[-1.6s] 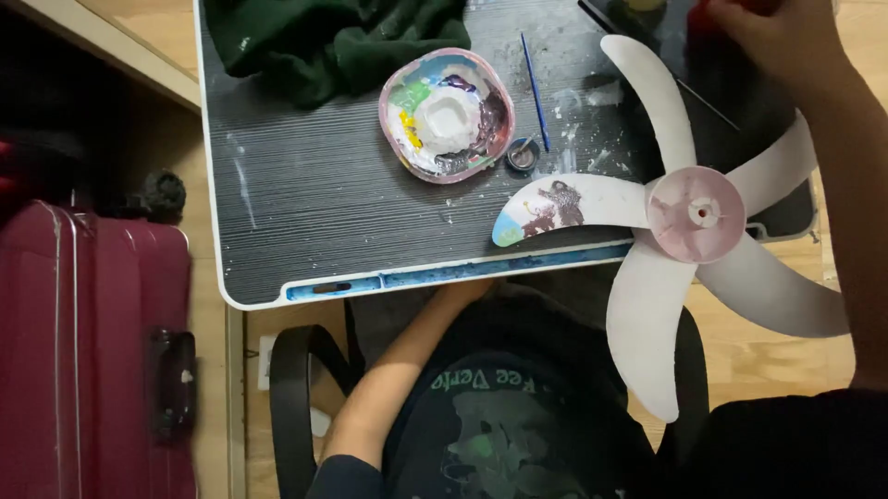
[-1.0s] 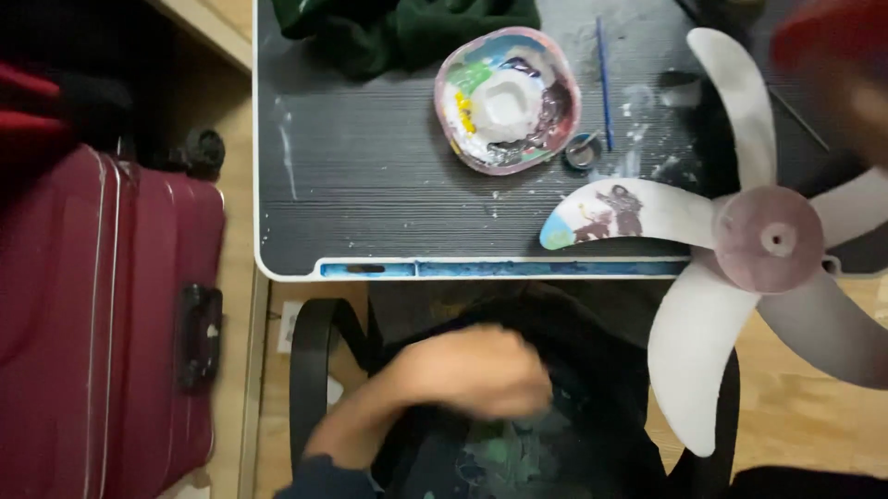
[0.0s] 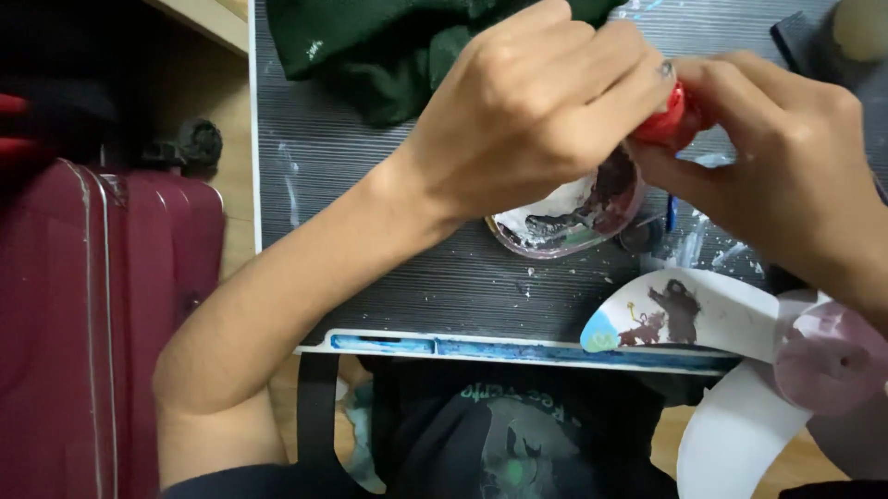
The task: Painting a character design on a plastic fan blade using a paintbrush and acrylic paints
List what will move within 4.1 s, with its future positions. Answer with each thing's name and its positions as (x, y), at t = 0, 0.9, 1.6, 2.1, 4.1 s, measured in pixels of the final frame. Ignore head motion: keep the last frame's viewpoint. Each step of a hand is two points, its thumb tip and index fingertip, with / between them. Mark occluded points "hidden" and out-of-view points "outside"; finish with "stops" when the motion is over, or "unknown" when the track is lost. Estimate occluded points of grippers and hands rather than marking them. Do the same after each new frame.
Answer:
red paint bottle: (672, 116) (652, 151) (606, 168) (589, 179) (603, 169)
left hand: (651, 67)/(607, 112) (620, 106)/(601, 86) (606, 126)/(497, 182) (539, 142)/(510, 172) (487, 128)/(516, 172)
right hand: (638, 143)/(660, 108) (607, 170)/(628, 119) (586, 167)/(628, 115) (568, 218)/(593, 145) (582, 195)/(588, 120)

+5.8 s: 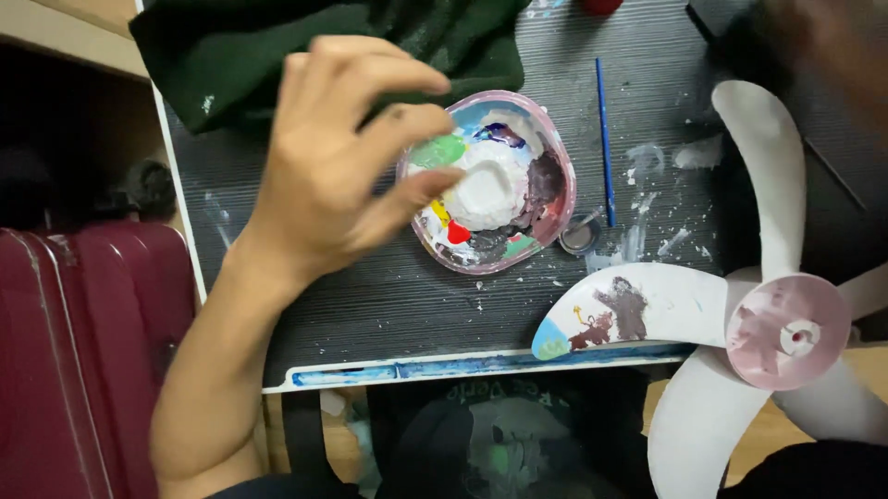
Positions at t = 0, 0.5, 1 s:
clear plastic bottle with blue cap: hidden (745, 216) (727, 231)
left hand: (438, 152)/(428, 124) (493, 177)/(481, 142) (627, 237)/(623, 238)

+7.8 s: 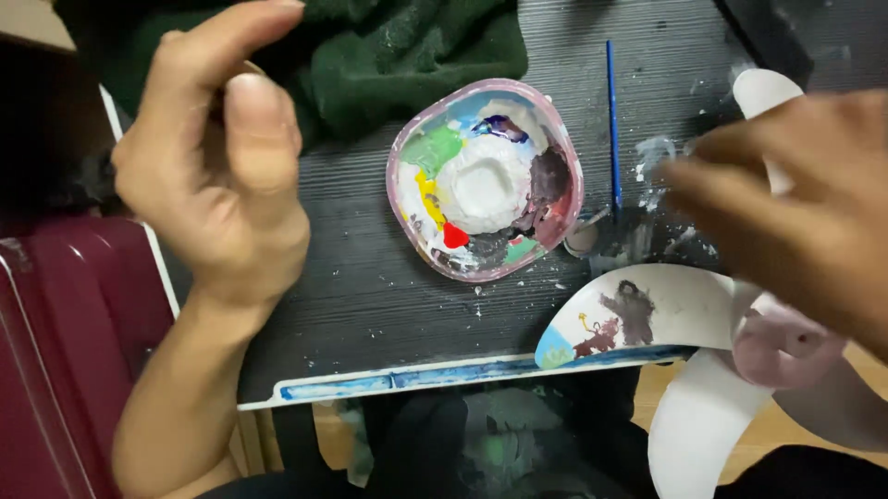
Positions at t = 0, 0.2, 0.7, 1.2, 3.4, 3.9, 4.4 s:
small thin white painting stick: (595, 219) (595, 219) (588, 229) (584, 237) (587, 234) (614, 233) (598, 241)
left hand: (260, 80)/(289, 23) (215, 76)/(253, 21) (215, 67)/(238, 43) (199, 61)/(219, 82) unknown

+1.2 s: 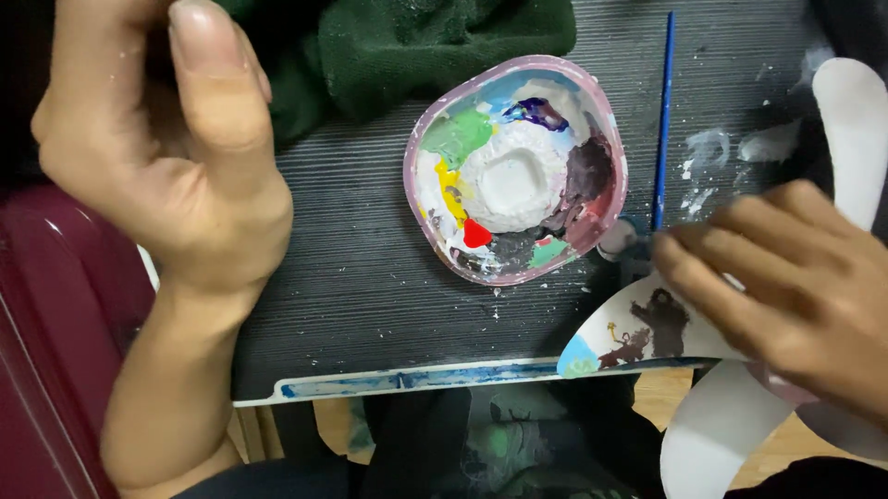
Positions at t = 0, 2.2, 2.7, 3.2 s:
small thin white painting stick: (644, 241) (651, 240) (674, 236) (660, 247)
right hand: (678, 264)/(661, 237) (704, 281)/(678, 229) (700, 247)/(702, 230) (741, 332)/(682, 257)

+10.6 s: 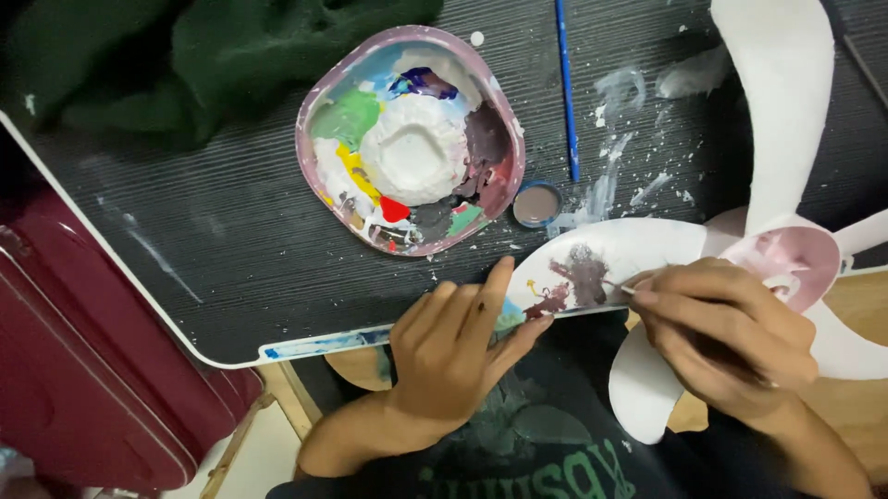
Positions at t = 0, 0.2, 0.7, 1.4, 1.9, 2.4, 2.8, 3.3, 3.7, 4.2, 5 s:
white plastic five-blade fan with pink hub: (783, 274) (777, 285) (775, 294) (776, 293) (776, 294) (776, 291) (778, 291) (778, 293) (776, 294) (763, 261) (753, 257)
small thin white painting stick: (622, 288) (625, 312) (615, 327) (601, 324) (592, 326) (588, 322) (598, 323) (608, 329) (619, 353) (406, 262) (621, 310)
left hand: (548, 314)/(506, 262) (546, 323)/(504, 269) (543, 332)/(511, 290) (548, 338)/(515, 296) (545, 338)/(514, 294) (544, 339)/(515, 297) (545, 338)/(516, 297) (543, 338)/(515, 296) (545, 337)/(513, 296) (515, 339)/(480, 291) (506, 337)/(480, 286)
right hand: (645, 308)/(651, 292) (634, 339)/(642, 319) (617, 343)/(627, 338) (612, 350)/(614, 332) (609, 359)/(604, 333) (607, 356)/(599, 331) (611, 354)/(610, 333) (614, 358)/(617, 337) (622, 375)/(628, 358) (446, 300)/(423, 263) (627, 339)/(616, 323)

